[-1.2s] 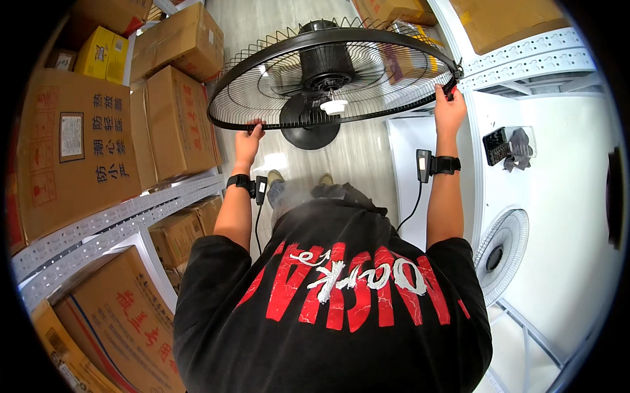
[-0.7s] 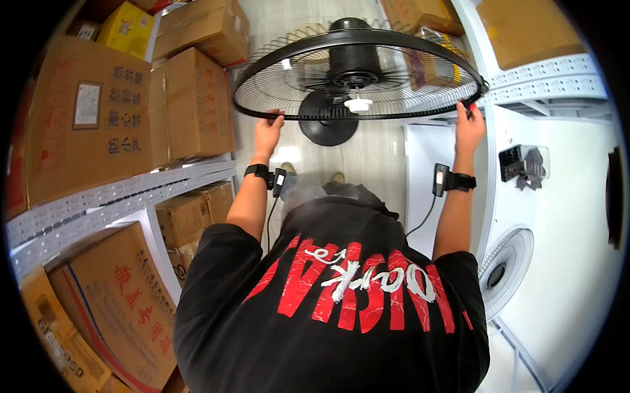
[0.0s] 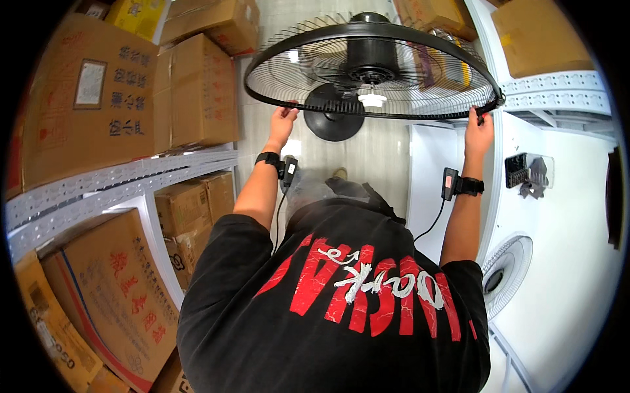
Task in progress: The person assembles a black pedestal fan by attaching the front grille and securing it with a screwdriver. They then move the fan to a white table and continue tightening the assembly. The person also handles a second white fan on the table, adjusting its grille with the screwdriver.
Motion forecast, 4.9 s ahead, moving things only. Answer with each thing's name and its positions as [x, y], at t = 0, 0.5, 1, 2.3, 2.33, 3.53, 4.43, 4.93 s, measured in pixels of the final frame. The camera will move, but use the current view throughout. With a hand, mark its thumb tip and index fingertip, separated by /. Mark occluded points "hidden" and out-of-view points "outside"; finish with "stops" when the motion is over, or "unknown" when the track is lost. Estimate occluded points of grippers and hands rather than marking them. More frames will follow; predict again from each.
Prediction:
red and black screwdriver: [479, 116] [475, 107] [473, 109] [497, 225] [496, 228] [510, 217] [516, 216] [516, 216]
left hand: [293, 108]/[293, 103] [297, 107]/[294, 100] [302, 104]/[305, 104] [318, 105]/[321, 106] [317, 105]/[320, 106] [300, 104]/[308, 102] [298, 105]/[309, 103] [306, 103]/[313, 100]
right hand: [471, 107]/[473, 110] [461, 112]/[461, 115] [459, 111]/[460, 115] [490, 224]/[495, 217] [490, 227]/[495, 220] [500, 218]/[505, 213] [491, 251]/[505, 254] [466, 280]/[468, 282]

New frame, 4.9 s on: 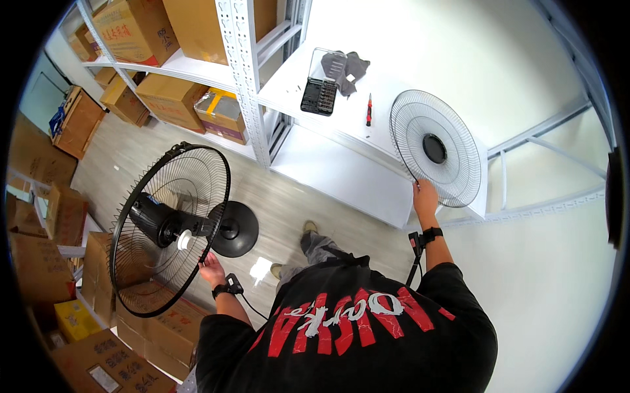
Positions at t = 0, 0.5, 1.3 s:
round wire front fan grille: [435, 148] [460, 130] [423, 115]
right hand: [414, 186]/[418, 185] [482, 145]/[490, 156] [529, 118]/[542, 84]

